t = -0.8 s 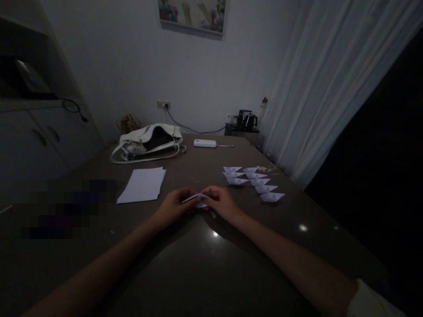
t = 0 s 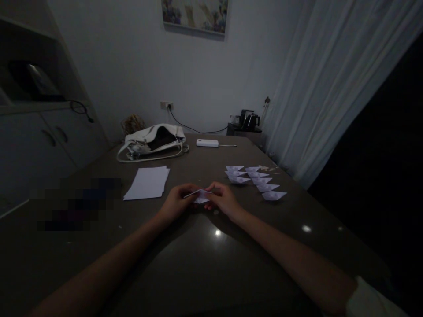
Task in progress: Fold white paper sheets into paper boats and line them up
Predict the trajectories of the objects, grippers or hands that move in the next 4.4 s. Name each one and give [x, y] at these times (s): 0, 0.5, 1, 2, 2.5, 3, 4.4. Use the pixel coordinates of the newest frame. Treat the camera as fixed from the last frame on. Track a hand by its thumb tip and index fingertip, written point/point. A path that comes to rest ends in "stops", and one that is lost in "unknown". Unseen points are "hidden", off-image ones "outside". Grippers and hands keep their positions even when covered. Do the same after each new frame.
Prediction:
white folded paper boat: [202, 196] [201, 194] [200, 196] [202, 197] [203, 195] [203, 195] [199, 207]
left hand: [202, 195]/[203, 193] [198, 191]/[200, 190] [203, 196]/[195, 194] [203, 196]/[204, 197] [203, 194]/[204, 195] [203, 193]/[202, 198] [204, 199]/[199, 210]
right hand: [202, 193]/[207, 192] [206, 193]/[204, 191] [204, 193]/[202, 193] [203, 196]/[203, 194] [203, 193]/[204, 193] [205, 189]/[204, 193] [201, 202]/[204, 209]

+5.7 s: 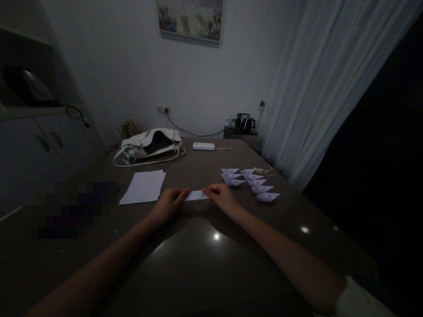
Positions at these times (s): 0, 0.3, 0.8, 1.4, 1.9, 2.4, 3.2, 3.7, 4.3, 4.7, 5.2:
left hand: [192, 190]/[187, 203] [192, 192]/[187, 203] [195, 195]/[198, 195] [195, 196]/[196, 198] [198, 199]/[200, 199] [198, 198]/[201, 199] [198, 199]/[200, 198] [196, 199]/[199, 195] [197, 199]/[196, 196] [196, 199]/[196, 194] [195, 204]/[199, 199]
right hand: [201, 188]/[206, 198] [202, 191]/[204, 191] [204, 187]/[202, 188] [197, 200]/[196, 193] [198, 197]/[198, 192] [198, 196]/[197, 191] [197, 198]/[195, 191] [201, 192]/[198, 194] [200, 194]/[198, 196] [198, 197]/[197, 199] [199, 199]/[198, 200]

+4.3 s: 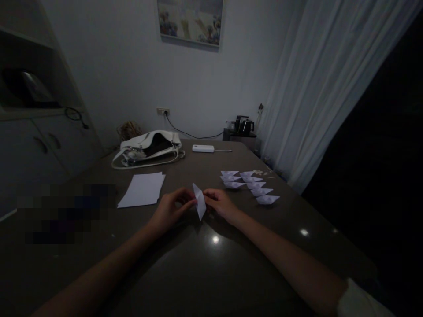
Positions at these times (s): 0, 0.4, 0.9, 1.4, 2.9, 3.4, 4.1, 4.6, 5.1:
white folded paper boat: [200, 202] [197, 203] [196, 203] [197, 211] [197, 211] [199, 201] [198, 196] [199, 198] [196, 202]
left hand: [196, 202]/[195, 199] [196, 202]/[195, 197] [195, 207]/[198, 201] [196, 212]/[197, 212] [197, 211]/[198, 211] [196, 205]/[200, 199] [193, 205]/[197, 195] [194, 204]/[198, 198] [194, 204]/[193, 197]
right hand: [200, 197]/[198, 199] [198, 200]/[196, 201] [198, 202]/[197, 203] [196, 213]/[195, 211] [195, 215]/[197, 213] [198, 203]/[202, 199] [202, 193]/[199, 199] [198, 199]/[199, 200] [196, 204]/[196, 204]

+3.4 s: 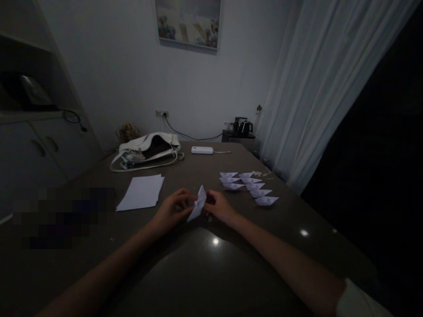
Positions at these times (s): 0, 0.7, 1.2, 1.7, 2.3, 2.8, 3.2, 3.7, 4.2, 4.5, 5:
white folded paper boat: [198, 203] [197, 198] [198, 200] [195, 204] [194, 205] [194, 205] [196, 203] [195, 204] [194, 204] [194, 200] [194, 194]
right hand: [197, 205]/[202, 201] [201, 195]/[199, 201] [197, 201]/[198, 202] [195, 206]/[195, 206] [194, 208]/[194, 207] [195, 207]/[194, 207] [197, 203]/[195, 203] [202, 195]/[200, 202] [202, 195]/[197, 203] [199, 202]/[198, 204] [200, 201]/[197, 200]

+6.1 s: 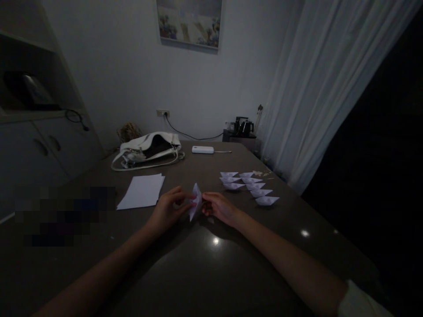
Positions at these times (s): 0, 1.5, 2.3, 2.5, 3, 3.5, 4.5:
white folded paper boat: [196, 202] [195, 198] [200, 192] [202, 190] [193, 184] [214, 164] [237, 191]
left hand: [194, 203]/[195, 200] [191, 198]/[189, 199] [195, 204]/[190, 200] [194, 205]/[194, 201] [186, 190]/[185, 190] [209, 169]/[211, 173] [228, 194]/[233, 193]
right hand: [201, 196]/[200, 201] [201, 195]/[200, 200] [206, 188]/[207, 192] [207, 187]/[208, 191] [193, 214]/[192, 216] [192, 221]/[188, 221] [188, 231]/[186, 228]

